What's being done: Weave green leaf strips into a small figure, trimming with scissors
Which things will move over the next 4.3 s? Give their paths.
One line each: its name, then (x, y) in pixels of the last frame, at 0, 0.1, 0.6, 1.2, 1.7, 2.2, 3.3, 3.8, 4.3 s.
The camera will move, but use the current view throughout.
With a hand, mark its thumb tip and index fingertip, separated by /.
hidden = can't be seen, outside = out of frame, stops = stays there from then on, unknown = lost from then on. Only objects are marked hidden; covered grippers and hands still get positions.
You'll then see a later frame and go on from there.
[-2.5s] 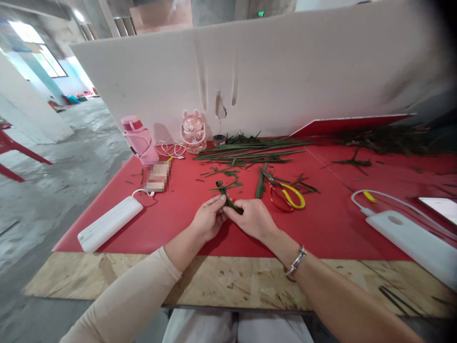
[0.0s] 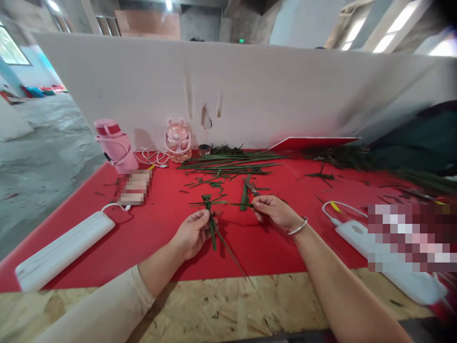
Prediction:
woven green leaf figure: (209, 210) (206, 208) (203, 209) (201, 208) (198, 205) (197, 208) (190, 204) (188, 205) (194, 208)
narrow dark green leaf strip: (239, 204) (235, 211) (222, 220) (233, 212) stops
thin green leaf strip: hidden hidden hidden hidden (199, 178) (210, 206) (206, 230) (215, 236) (212, 242)
left hand: (209, 212)/(210, 214) (207, 211)/(210, 210) (203, 210)/(205, 210) (206, 209)/(202, 214) (198, 204)/(198, 210) (202, 207)/(196, 213) (208, 213)/(193, 214) (206, 212)/(189, 215) (206, 220)/(199, 218)
right hand: (251, 202)/(254, 210) (243, 208)/(243, 212) (226, 213)/(228, 222) (240, 199)/(239, 194) (204, 176)/(204, 178) (217, 212)/(212, 213) (206, 217)/(210, 219) (206, 220)/(208, 223) (212, 219)/(212, 224)

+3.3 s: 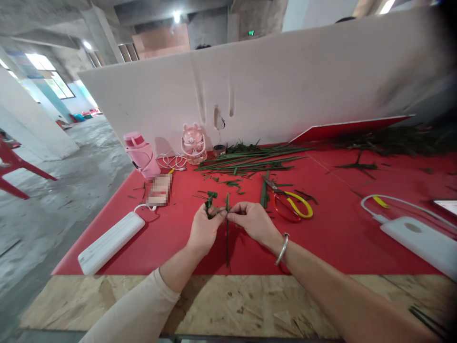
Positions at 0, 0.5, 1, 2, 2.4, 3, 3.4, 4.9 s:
woven green leaf figure: (210, 203) (208, 204) (214, 206) (209, 205) (208, 204) (220, 209) (216, 209) (224, 208)
thin green leaf strip: (227, 227) (235, 232) (232, 238) (230, 215) (296, 173) (252, 186) stops
left hand: (228, 211)/(214, 212) (226, 210)/(210, 213) (226, 218)/(219, 216) (222, 214)/(212, 214) (223, 209)/(209, 211) (228, 214)/(223, 215) (218, 208)/(217, 212) (222, 210)/(223, 220)
right hand: (226, 215)/(230, 217) (226, 218)/(229, 221) (232, 217)/(232, 222) (232, 213)/(235, 222) (310, 168)/(309, 174) (229, 203)/(229, 210) (241, 203)/(242, 202) (228, 210)/(231, 215)

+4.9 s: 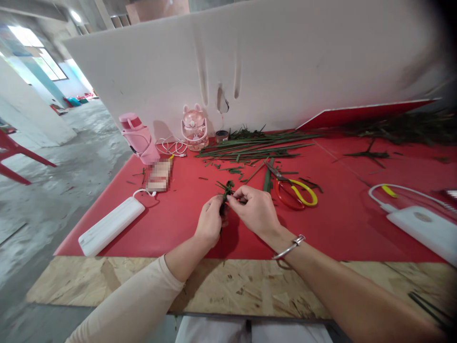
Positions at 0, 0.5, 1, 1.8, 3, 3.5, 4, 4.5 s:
woven green leaf figure: (226, 194) (228, 195) (217, 188) (250, 218) (231, 203) (217, 191) (222, 193) (215, 190)
left hand: (224, 196)/(224, 206) (224, 196)/(226, 208) (215, 188)/(216, 194) (243, 212)/(238, 220) (229, 201)/(231, 207) (216, 186)/(214, 191) (217, 187)/(216, 195) (215, 192)/(213, 196)
right hand: (230, 196)/(233, 201) (229, 196)/(232, 199) (231, 199)/(232, 205) (241, 201)/(244, 204) (235, 200)/(238, 205) (222, 202)/(222, 212) (215, 209)/(219, 225) (228, 196)/(231, 204)

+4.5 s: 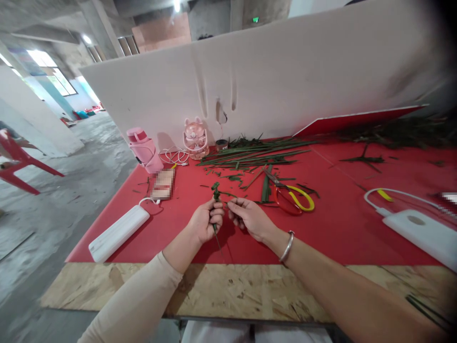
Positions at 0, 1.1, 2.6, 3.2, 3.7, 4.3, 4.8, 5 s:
woven green leaf figure: (216, 197) (247, 221) (231, 205) (227, 205) (228, 206) (228, 211) (229, 214) (230, 215)
left hand: (216, 199)/(213, 203) (239, 215)/(241, 221) (234, 208)/(233, 207) (231, 210)/(226, 209) (230, 208)/(230, 207) (230, 209)/(231, 208) (231, 212)/(233, 211) (232, 213)/(233, 210)
right hand: (227, 203)/(230, 210) (236, 202)/(237, 205) (233, 205)/(229, 207) (229, 206)/(223, 209) (231, 205)/(225, 205) (229, 205)/(230, 202) (229, 208)/(232, 207) (229, 210)/(233, 210)

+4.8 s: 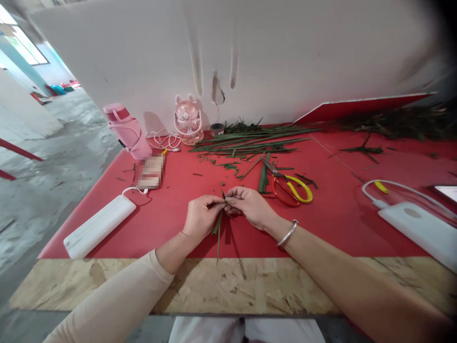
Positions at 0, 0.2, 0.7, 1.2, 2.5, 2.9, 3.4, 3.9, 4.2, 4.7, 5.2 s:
woven green leaf figure: (223, 206) (225, 207) (225, 208) (228, 210) (227, 207) (229, 208) (231, 208) stops
left hand: (225, 204)/(228, 202) (227, 205)/(227, 201) (226, 208)/(223, 207) (229, 210)/(232, 201) (225, 207)/(231, 203) (227, 209)/(231, 203) (228, 209)/(227, 206) (230, 211)/(230, 208) (230, 208)/(235, 208) (229, 208)/(234, 206) (228, 213)/(235, 211)
right hand: (223, 199)/(227, 198) (224, 201)/(227, 201) (225, 204)/(228, 203) (226, 206)/(232, 201) (228, 206)/(228, 203) (230, 206)/(231, 198) (230, 211)/(231, 198) (231, 208)/(235, 199) (232, 208)/(235, 199) (233, 210)/(234, 198) (235, 211)/(234, 196)

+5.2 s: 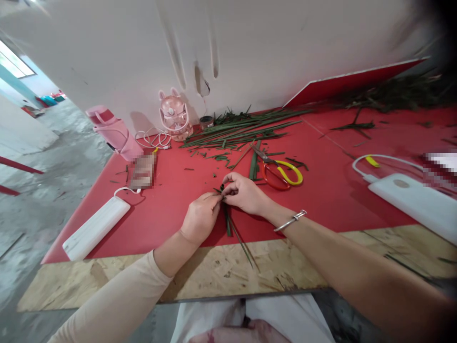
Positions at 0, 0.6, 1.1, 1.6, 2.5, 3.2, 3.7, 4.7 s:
right hand: (226, 200)/(224, 186) (226, 201)/(222, 187) (223, 201)/(223, 203) (226, 202)/(224, 207) (231, 203)/(228, 193) (231, 203)/(227, 192) (230, 203)/(228, 192) (227, 206)/(226, 205)

